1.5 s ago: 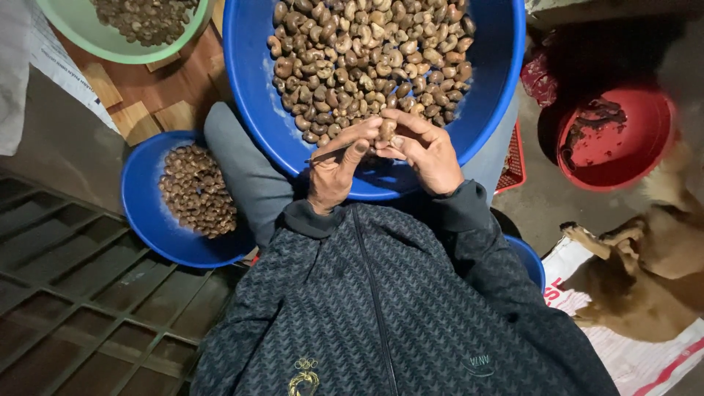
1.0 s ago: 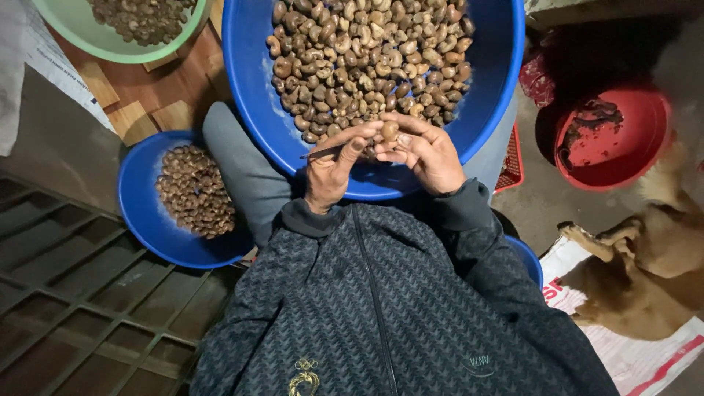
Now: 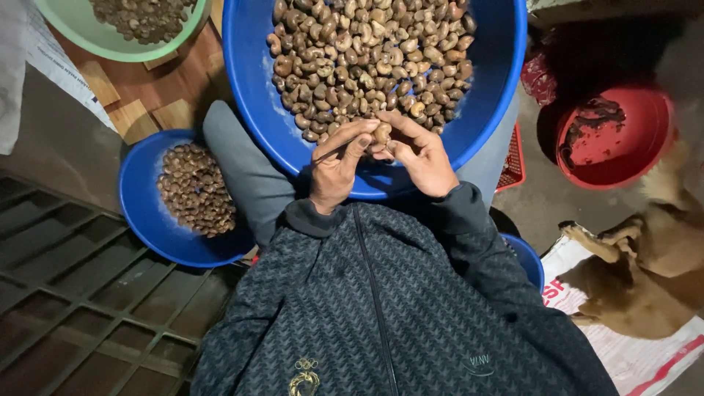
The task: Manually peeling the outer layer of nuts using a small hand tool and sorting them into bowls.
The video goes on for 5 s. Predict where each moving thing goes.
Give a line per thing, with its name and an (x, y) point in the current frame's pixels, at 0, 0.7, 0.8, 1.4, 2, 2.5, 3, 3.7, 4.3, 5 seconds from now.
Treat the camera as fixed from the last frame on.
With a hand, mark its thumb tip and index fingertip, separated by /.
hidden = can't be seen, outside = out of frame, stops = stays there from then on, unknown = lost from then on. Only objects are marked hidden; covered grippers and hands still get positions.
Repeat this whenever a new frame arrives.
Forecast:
small dark peeling knife: (336, 153) (343, 154) (343, 154) (335, 150) (336, 148) (341, 149) (341, 153) (334, 143) (350, 141) (327, 145)
small handful of brown cashew nuts: (382, 135) (388, 131) (389, 131) (387, 129) (386, 130) (390, 130) (393, 129) (524, 146) hidden hidden
left hand: (368, 136)/(374, 125) (380, 140)/(386, 129) (381, 143)/(386, 132) (372, 136)/(378, 123) (369, 135)/(377, 123) (378, 136)/(384, 128) (376, 139)/(383, 130) (360, 128)/(369, 120) (369, 132)/(379, 125) (351, 134)/(357, 123)
right hand: (391, 143)/(382, 115) (386, 141)/(385, 117) (386, 139)/(385, 116) (391, 134)/(385, 117) (387, 136)/(384, 118) (380, 141)/(389, 126) (383, 140)/(391, 128) (516, 142)/(526, 137) (517, 274)/(524, 265) (397, 80)/(397, 62)

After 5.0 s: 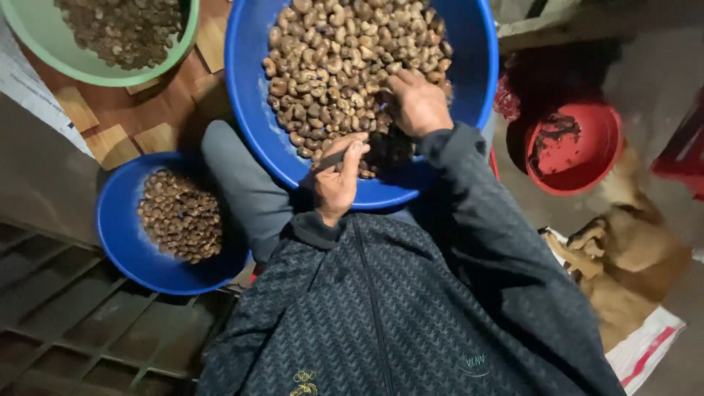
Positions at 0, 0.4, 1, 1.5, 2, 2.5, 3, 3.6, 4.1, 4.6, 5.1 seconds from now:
small handful of brown cashew nuts: hidden hidden (379, 137) (375, 145) (379, 149) stops
left hand: (357, 148)/(362, 138) (354, 144)/(362, 138) (357, 145)/(365, 136) (361, 149)/(369, 142) (365, 157)/(371, 147) (361, 151)/(368, 141) (360, 149)/(366, 142) (359, 151)/(366, 147) stops
right hand: (391, 100)/(391, 84) (390, 99)/(392, 87) (385, 134)/(386, 123) (374, 154)/(373, 126) (380, 160)/(377, 133) (384, 153)/(379, 132) (388, 154)/(381, 133) (383, 155)/(380, 132) (379, 161)/(379, 136) (374, 161)/(379, 140) (375, 162)/(384, 144)

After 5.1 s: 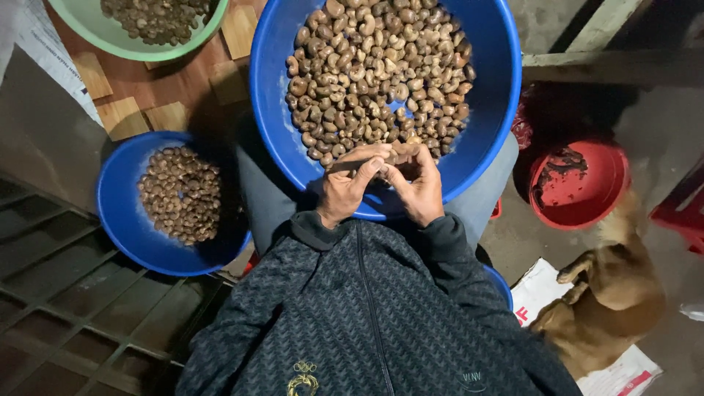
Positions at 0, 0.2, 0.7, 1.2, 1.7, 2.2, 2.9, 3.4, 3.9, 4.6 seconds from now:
right hand: (386, 169)/(397, 152) (384, 170)/(396, 154) (386, 169)/(397, 152) (384, 169)/(395, 152) (392, 162)/(402, 150) (400, 158)/(403, 145) (406, 155)/(403, 139) (408, 157)/(402, 137) (400, 161)/(398, 138) (389, 166)/(394, 144)

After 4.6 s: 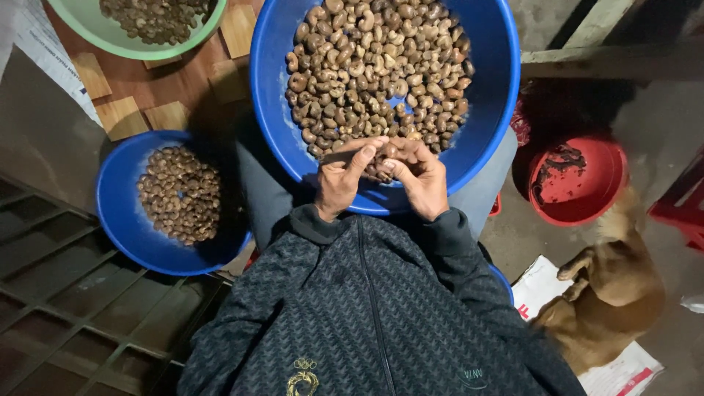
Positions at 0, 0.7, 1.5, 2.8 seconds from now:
right hand: (387, 163)/(392, 141) (386, 163)/(395, 143) (521, 183)/(537, 184) (420, 96)/(423, 82)

